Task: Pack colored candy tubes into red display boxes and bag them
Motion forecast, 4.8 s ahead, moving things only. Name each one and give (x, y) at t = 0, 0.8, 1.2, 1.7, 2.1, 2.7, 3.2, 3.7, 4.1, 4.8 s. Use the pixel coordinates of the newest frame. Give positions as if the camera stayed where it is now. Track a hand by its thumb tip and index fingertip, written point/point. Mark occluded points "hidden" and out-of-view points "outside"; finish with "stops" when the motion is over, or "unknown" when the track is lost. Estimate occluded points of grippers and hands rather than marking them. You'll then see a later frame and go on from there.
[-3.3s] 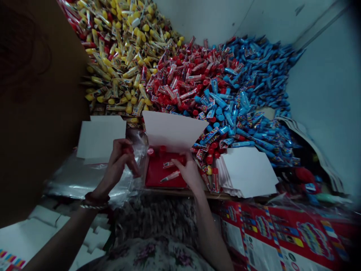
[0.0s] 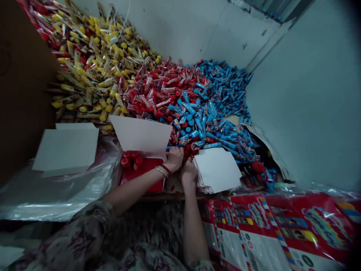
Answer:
red candy tube: hidden (115, 175) (112, 174) (114, 177) (117, 172) (120, 167) (118, 168) stops
red candy tube: hidden (160, 184) (137, 177) (133, 175) (129, 173) (125, 170) (127, 168) stops
red candy tube: hidden hidden hidden hidden hidden hidden hidden hidden (187, 157) (175, 162)
left hand: (181, 153)/(182, 152) (125, 183)/(116, 168) (116, 174)/(115, 170) (112, 180)/(116, 174) (121, 174)/(127, 168) (126, 179)/(113, 166) (121, 178)/(118, 164) (171, 158)/(171, 162) (175, 161)/(183, 153) (110, 178)/(103, 171)
right hand: (188, 164)/(187, 162) (165, 189)/(163, 187) (138, 179)/(142, 177) (134, 178)/(138, 176) (128, 174)/(134, 170) (125, 172)/(129, 171) (174, 167)/(176, 170) (178, 161)/(182, 163) (179, 162)/(183, 164) (175, 165)/(176, 164)

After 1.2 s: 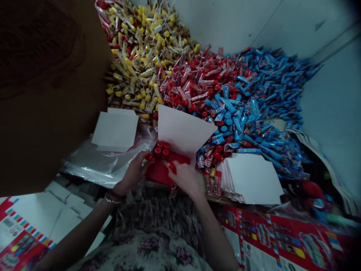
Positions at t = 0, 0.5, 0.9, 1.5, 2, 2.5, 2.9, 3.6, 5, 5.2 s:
red candy tube: (149, 159) (150, 161) (152, 158) (154, 153) stops
red candy tube: (170, 166) (166, 164) (163, 161) (159, 157) (162, 155) stops
red candy tube: hidden hidden hidden hidden hidden hidden hidden (141, 159) (147, 169) (147, 170)
red candy tube: hidden hidden hidden hidden hidden hidden (218, 157) (204, 159) (159, 170) (159, 171)
left hand: (153, 160)/(151, 155) (149, 164)/(152, 160) (155, 160)/(159, 156) (158, 166)/(149, 151) (158, 165)/(158, 152) (201, 154)/(200, 158) (212, 160)/(221, 153) (147, 162)/(142, 154) (148, 169)/(148, 166) (148, 169)/(148, 167)
right hand: (171, 169)/(174, 167) (167, 166)/(170, 165) (163, 162)/(166, 159) (159, 159)/(161, 158) (206, 165)/(206, 167) (208, 159)/(211, 162) (209, 160)/(212, 163) (205, 163)/(206, 161) (164, 168)/(156, 165) (166, 172)/(157, 170)

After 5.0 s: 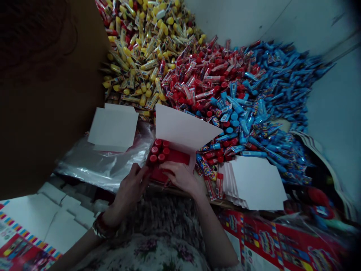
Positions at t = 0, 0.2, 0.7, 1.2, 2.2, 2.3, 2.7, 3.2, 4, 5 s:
red candy tube: (148, 173) (148, 174) (144, 174) (151, 166) stops
red candy tube: (161, 175) (160, 175) (162, 176) (163, 168) stops
red candy tube: hidden hidden hidden hidden (221, 182) (221, 182) (138, 183) (145, 173) (150, 176) hidden
red candy tube: hidden hidden hidden hidden (239, 228) (242, 228) (186, 191) (168, 179) (158, 174) (159, 174)
left hand: (148, 173)/(149, 169) (148, 173)/(149, 170) (145, 175)/(146, 173) (152, 168)/(154, 165) (217, 190)/(224, 186) (216, 194)/(226, 189) (141, 189)/(136, 182) (132, 178)/(145, 173) (145, 182)/(151, 180) unknown
right hand: (166, 173)/(157, 169) (167, 177)/(158, 174) (164, 171)/(157, 170) (162, 173)/(160, 163) (234, 220)/(235, 221) (237, 224)/(239, 221) (193, 189)/(192, 186) (172, 180)/(171, 176) (156, 180)/(155, 169) (168, 158)/(172, 147)

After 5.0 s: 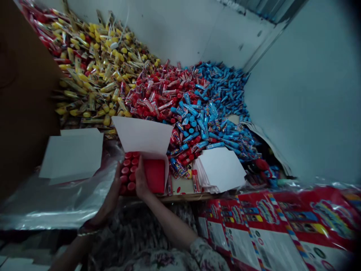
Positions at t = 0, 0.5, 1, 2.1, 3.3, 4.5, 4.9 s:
blue candy tube: hidden hidden hidden (191, 138) (185, 150) (145, 155) (146, 153)
blue candy tube: hidden hidden hidden (203, 141) (195, 151) (156, 155) (156, 159)
right hand: (140, 169)/(143, 157) (180, 167)/(177, 164) (177, 168)/(175, 158) (202, 140)/(208, 135) (194, 143)/(195, 142) (155, 159)/(149, 159) (156, 160)/(149, 162)

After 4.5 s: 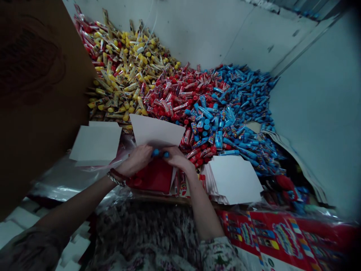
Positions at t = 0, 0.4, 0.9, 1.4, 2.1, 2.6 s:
right hand: (165, 158)/(159, 157) (165, 159)/(159, 160) (165, 161)/(158, 161) (162, 159)/(157, 152) (165, 170)/(167, 173) (170, 172)/(171, 168)

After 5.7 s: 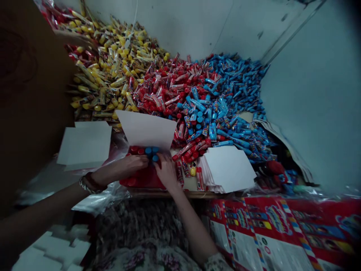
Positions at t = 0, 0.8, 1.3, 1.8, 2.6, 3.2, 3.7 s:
blue candy tube: (156, 159) (155, 157) (149, 151) (151, 153) (154, 157) stops
blue candy tube: hidden hidden hidden (214, 129) (221, 123) (218, 122) (216, 133)
blue candy tube: hidden hidden hidden hidden (207, 111) (207, 118) (203, 132)
left hand: (142, 165)/(145, 171) (141, 162)/(151, 163) (142, 159)/(148, 156) (189, 148)/(192, 149) (211, 122)/(209, 114) (214, 129)/(213, 119) (213, 139)/(208, 138)
right hand: (156, 161)/(155, 154) (156, 162)/(155, 157) (151, 156)/(152, 148) (217, 135)/(218, 130) (220, 127)/(220, 128) (215, 130)/(216, 124) (212, 135)/(217, 128)

